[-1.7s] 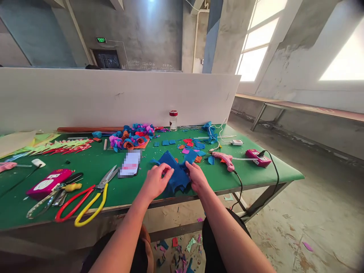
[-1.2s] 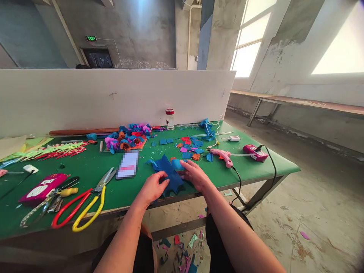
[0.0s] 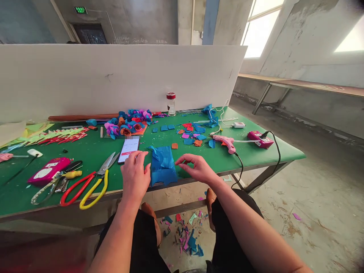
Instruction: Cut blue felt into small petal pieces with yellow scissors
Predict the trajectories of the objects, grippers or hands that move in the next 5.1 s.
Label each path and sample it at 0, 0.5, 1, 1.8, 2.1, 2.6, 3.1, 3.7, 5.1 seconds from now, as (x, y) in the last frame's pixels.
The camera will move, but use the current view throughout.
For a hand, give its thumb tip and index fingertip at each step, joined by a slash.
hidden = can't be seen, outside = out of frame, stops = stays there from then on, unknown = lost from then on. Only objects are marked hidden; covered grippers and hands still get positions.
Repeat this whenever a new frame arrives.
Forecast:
blue felt sheet: (163, 165) (164, 166) (162, 165) (165, 164) (165, 163) (163, 159) (165, 161) (161, 151) (163, 155)
left hand: (147, 163)/(149, 155) (160, 179)/(162, 181) (160, 169)/(161, 172) (160, 175)/(169, 174) (162, 179)/(166, 180) (179, 176)/(180, 176) (168, 170)/(174, 168) (170, 162)/(172, 165) (163, 156)/(163, 159)
right hand: (180, 164)/(175, 167) (174, 169)/(167, 173) (170, 181)/(168, 175) unknown

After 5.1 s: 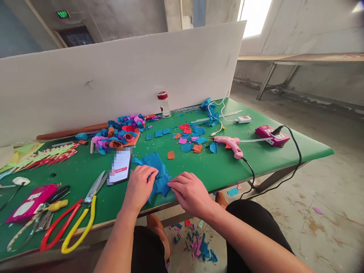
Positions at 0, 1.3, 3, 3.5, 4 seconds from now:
blue felt sheet: (156, 173) (147, 185) (163, 186) (157, 197) (160, 197)
scissors with yellow and red handles: (83, 206) (83, 206) (81, 204) outside outside
left hand: (157, 173)/(159, 175) (136, 209)/(137, 211) (75, 229)/(74, 213) outside outside
right hand: (173, 189)/(167, 187) (154, 195)/(149, 195) (194, 201)/(180, 198) (178, 228)/(169, 228) (180, 217)/(181, 214)

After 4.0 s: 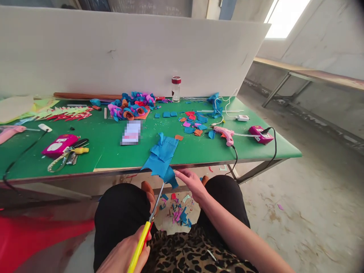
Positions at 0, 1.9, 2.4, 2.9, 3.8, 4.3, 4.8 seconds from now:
scissors with yellow and red handles: (148, 226) hidden (142, 223) (145, 221) (152, 200) (154, 201) (157, 202)
right hand: (175, 173)/(175, 174) (163, 175)/(168, 174) (170, 174)/(173, 171) (171, 175)/(172, 172) (173, 176)/(173, 172) (174, 176)/(175, 172) (174, 180)/(174, 174)

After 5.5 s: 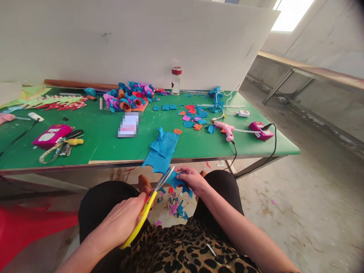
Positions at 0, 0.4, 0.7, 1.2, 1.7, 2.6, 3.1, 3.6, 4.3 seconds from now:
blue felt sheet: (162, 151) (162, 151) (163, 152) (165, 150) (160, 146) (163, 174) (160, 177) (157, 181) (160, 187)
scissors with yellow and red handles: (150, 200) (99, 163) (100, 151) (97, 148) stops
left hand: (148, 207)/(146, 215) (107, 173)/(98, 162) (104, 158)/(90, 154) (145, 166)/(146, 148) (157, 144)/(154, 140) (154, 151)/(151, 146) (156, 153)/(151, 147) (153, 161)/(148, 155) (156, 165)/(151, 160)
right hand: (177, 178)/(176, 174) (179, 170)/(178, 174) (167, 162)/(169, 173) (172, 161)/(179, 166) (189, 132)/(183, 134) (167, 148)/(170, 152) (167, 151)/(171, 153) (165, 167)/(170, 160) (172, 161)/(176, 164)

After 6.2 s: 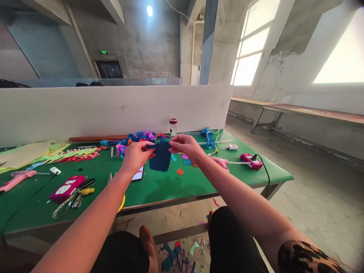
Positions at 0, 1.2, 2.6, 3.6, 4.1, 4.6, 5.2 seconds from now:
blue felt sheet: (161, 155) (167, 177) (168, 175) (167, 175) (166, 175) (177, 186) (177, 185)
small orange felt piece: (180, 172) (180, 172) (178, 181) (176, 183) (177, 182) (186, 203) (188, 206)
left hand: (156, 149)/(156, 145) (159, 181)/(166, 175) (171, 186)/(175, 188) (169, 187)/(174, 188) (171, 189)/(174, 192) (176, 214)/(180, 210) (178, 209)/(179, 210)
right hand: (168, 143)/(171, 143) (191, 168)/(183, 168) (186, 177)/(176, 178) (184, 186)/(173, 190) (190, 180)/(180, 179) (182, 195)/(182, 205) (183, 197)/(184, 205)

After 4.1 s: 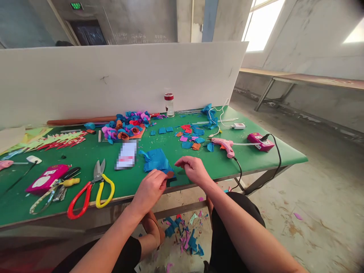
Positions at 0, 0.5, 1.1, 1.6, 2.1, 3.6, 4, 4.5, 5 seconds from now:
blue felt sheet: (158, 164) (171, 176) (172, 174) (174, 174) (175, 173) (176, 173) (176, 173) (176, 178) (174, 180)
scissors with yellow and red handles: (94, 186) (94, 186) (94, 186) (94, 186) (94, 186) (94, 186) (94, 186) (101, 182) hidden
small orange felt piece: (169, 174) (178, 201) (179, 201) (181, 200) (181, 198) (184, 196) (185, 196) (185, 196) (182, 197)
left hand: (165, 179)/(169, 182) (170, 209)/(175, 203) (174, 200)/(174, 201) (174, 197)/(173, 200) (175, 195)/(174, 201) (177, 192)/(176, 199) (179, 192)/(177, 199) (104, 189)/(95, 191) unknown
right hand: (186, 168)/(176, 168) (177, 186)/(177, 197) (179, 189)/(180, 196) (180, 187)/(182, 195) (182, 183)/(183, 193) (180, 193)/(181, 196) (181, 193)/(185, 198) (180, 194)/(187, 198) (180, 196)/(185, 198)

